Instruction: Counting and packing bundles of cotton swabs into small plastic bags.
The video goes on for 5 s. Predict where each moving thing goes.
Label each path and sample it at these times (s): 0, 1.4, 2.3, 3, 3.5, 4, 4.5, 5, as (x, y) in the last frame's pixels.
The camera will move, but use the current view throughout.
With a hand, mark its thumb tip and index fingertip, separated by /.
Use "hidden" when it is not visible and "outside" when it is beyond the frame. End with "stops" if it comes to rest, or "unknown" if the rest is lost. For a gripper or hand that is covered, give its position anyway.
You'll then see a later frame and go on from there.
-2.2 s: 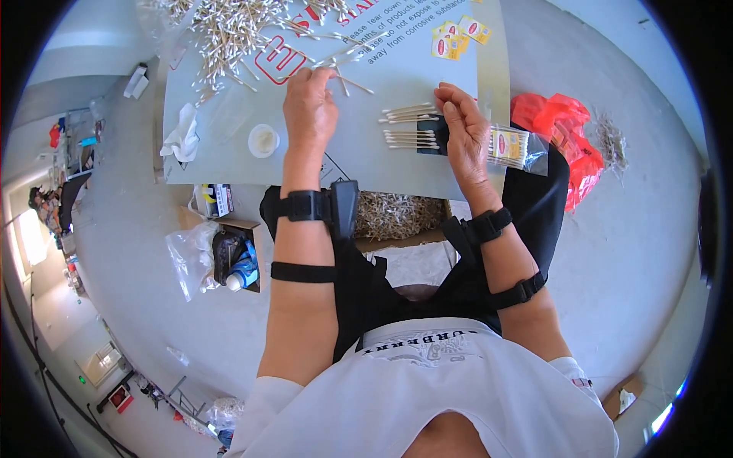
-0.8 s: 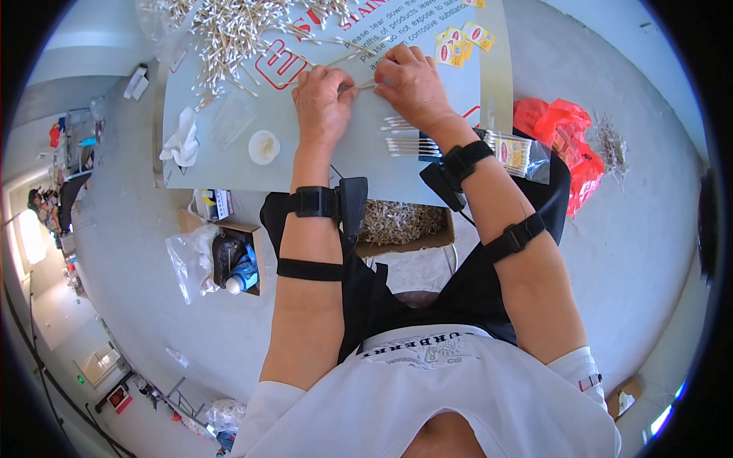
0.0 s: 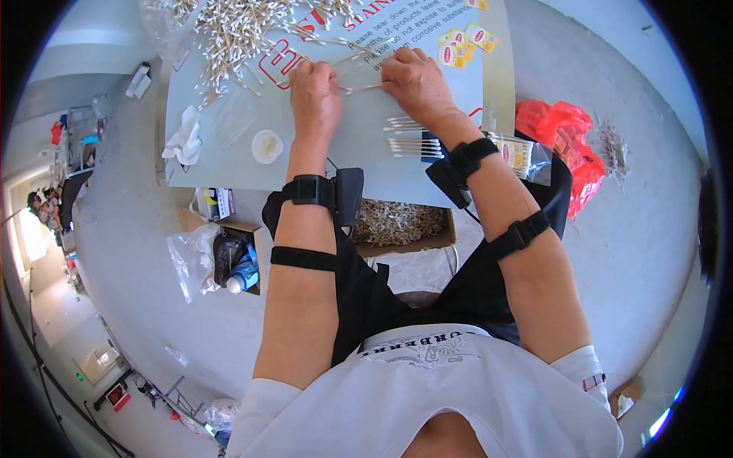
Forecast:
bundle of wooden cotton swabs: (412, 140) (423, 137) (397, 149) hidden hidden (445, 248) stops
left hand: (334, 80)/(337, 73) (395, 100)/(391, 79) (388, 136)/(375, 103) (364, 229)/(356, 215) (356, 225)/(354, 212) (350, 211)/(348, 205) (344, 205)/(346, 210) (363, 193)/(360, 195)
right hand: (388, 84)/(388, 80) (443, 104)/(442, 88) (431, 131)/(424, 102) (398, 196)/(391, 197) (395, 163)/(394, 159) (455, 175)/(464, 184) (544, 220)/(537, 229) (532, 224)/(525, 225)

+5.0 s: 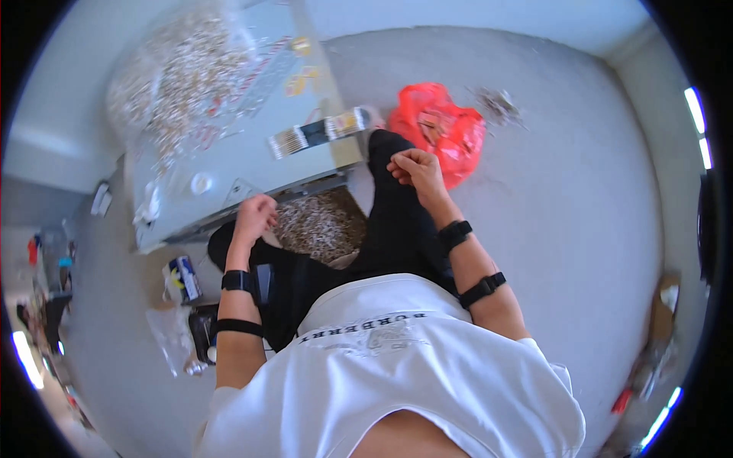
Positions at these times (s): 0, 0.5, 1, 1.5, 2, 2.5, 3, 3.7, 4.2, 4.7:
bundle of wooden cotton swabs: (287, 142) (288, 124) (263, 116) (276, 111) (290, 120) (297, 117) (299, 109) (303, 96) (317, 82) (329, 93)
left hand: (274, 203)/(274, 207) (311, 156)/(284, 132) (256, 132)/(256, 124) (282, 124)/(277, 114) (321, 155)/(302, 128) (325, 156)/(306, 127) unknown
right hand: (395, 155)/(392, 161) (350, 151)/(347, 154) (311, 111)/(307, 108) (323, 111)/(321, 104) (324, 150)/(313, 128) (349, 125)/(349, 108) (349, 125)/(348, 109) (371, 110)/(363, 116) (364, 110)/(358, 123) (378, 112)/(366, 120)

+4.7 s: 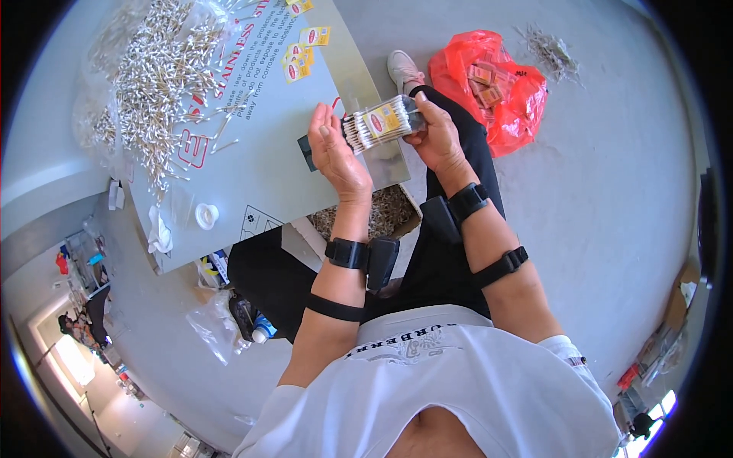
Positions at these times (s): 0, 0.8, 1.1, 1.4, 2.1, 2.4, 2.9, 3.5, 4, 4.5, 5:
small clear plastic bag with yellow label: (387, 121) (391, 118) (395, 117) (379, 123) (368, 125) (372, 125) (371, 128) (370, 129) (367, 129) (370, 131) (406, 113)
left hand: (319, 126)/(320, 105) (339, 121)/(333, 102) (340, 119)/(339, 98) (335, 120)/(337, 99) (336, 116)/(347, 94) (332, 129)/(353, 118) (341, 120)/(353, 115) (350, 117)/(352, 112) (358, 108)/(361, 104) (364, 113)/(356, 105) (421, 158)/(395, 109)
right hand: (423, 91)/(407, 103) (414, 98)/(415, 106) (415, 101)/(422, 99) (408, 129)/(387, 100) (385, 135)/(374, 108) (388, 135)/(374, 108) (385, 139)/(372, 108) (388, 135)/(375, 110) (376, 136)/(370, 111) (381, 137)/(370, 111) (408, 120)/(411, 101)

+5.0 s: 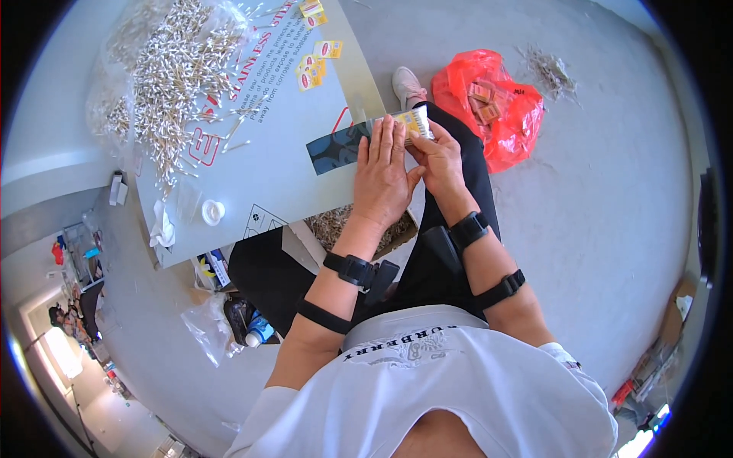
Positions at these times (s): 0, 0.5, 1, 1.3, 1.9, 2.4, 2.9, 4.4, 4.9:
small clear plastic bag with yellow label: (410, 124) (404, 127) (401, 128) (397, 129) (405, 125) (406, 123) (404, 127) (384, 174) (357, 179)
left hand: (421, 168)/(399, 122) (405, 163)/(383, 121) (377, 154)/(369, 117) (394, 163)/(359, 133) (397, 170)/(371, 135) (400, 162)/(376, 120) (405, 173)/(366, 141) (368, 184)/(368, 176) (341, 183)/(341, 181)
right hand: (410, 132)/(414, 115) (407, 118)/(405, 121) (405, 114)/(406, 122) (412, 107)/(411, 118) (386, 125)/(391, 121) (393, 123)/(392, 122) (439, 99)/(420, 100) (374, 146)/(373, 161) (369, 180)/(358, 163)

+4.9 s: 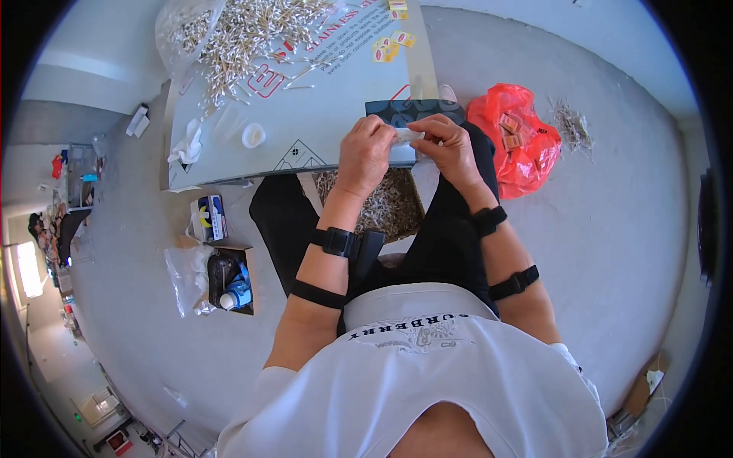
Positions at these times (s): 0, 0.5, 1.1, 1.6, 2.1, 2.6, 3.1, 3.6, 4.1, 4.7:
small clear plastic bag with yellow label: (405, 137) (399, 137) (394, 137) (425, 142) (416, 129) (422, 131) (393, 150) (389, 162) (405, 129) (408, 136)
left hand: (391, 138)/(393, 133) (392, 135)/(389, 133) (401, 133)/(402, 128) (415, 141)/(411, 131) (409, 121)/(403, 125) (416, 126)/(408, 124) (327, 146)/(325, 142) (374, 145)/(374, 140) (390, 119)/(389, 120) (392, 125)/(393, 121)
right hand: (414, 143)/(411, 125) (402, 136)/(405, 129) (409, 133)/(410, 130) (435, 126)/(432, 123) (432, 113)/(432, 114) (426, 114)/(425, 114) (413, 132)/(416, 134) (411, 144)/(416, 146) (420, 115)/(419, 116) (416, 121)/(415, 123)

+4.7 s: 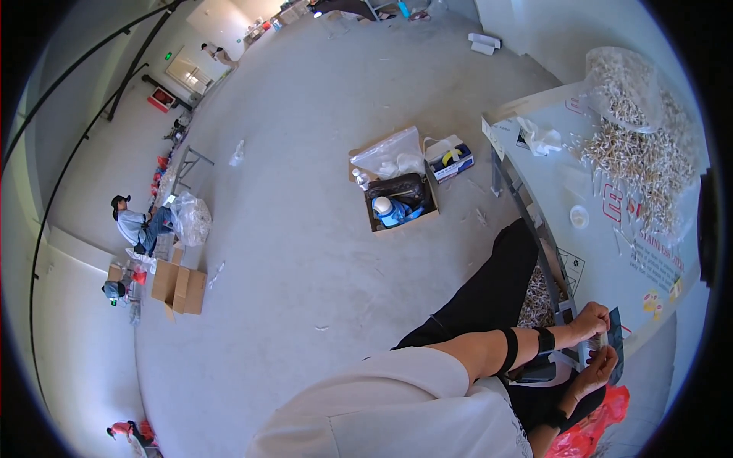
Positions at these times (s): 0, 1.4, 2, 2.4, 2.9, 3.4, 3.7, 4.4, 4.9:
small clear plastic bag with yellow label: (596, 346) (593, 361) (593, 362) (599, 364) (599, 345) (591, 343) (593, 343) (599, 348) (607, 338)
left hand: (602, 330)/(605, 330) (600, 350)/(599, 343) (599, 349)/(601, 342) (599, 346)/(598, 338) (601, 323)/(609, 320) (608, 326)/(609, 326) (607, 322)/(606, 323) (606, 331)/(609, 327) (611, 328)/(613, 330)
right hand: (607, 348)/(605, 347) (609, 353)/(609, 351) (607, 358)/(609, 359) (607, 382)/(611, 374) (587, 358)/(592, 343) (578, 355)/(585, 342) (582, 354)/(593, 345) (588, 356)/(596, 346) (608, 344)/(616, 337)

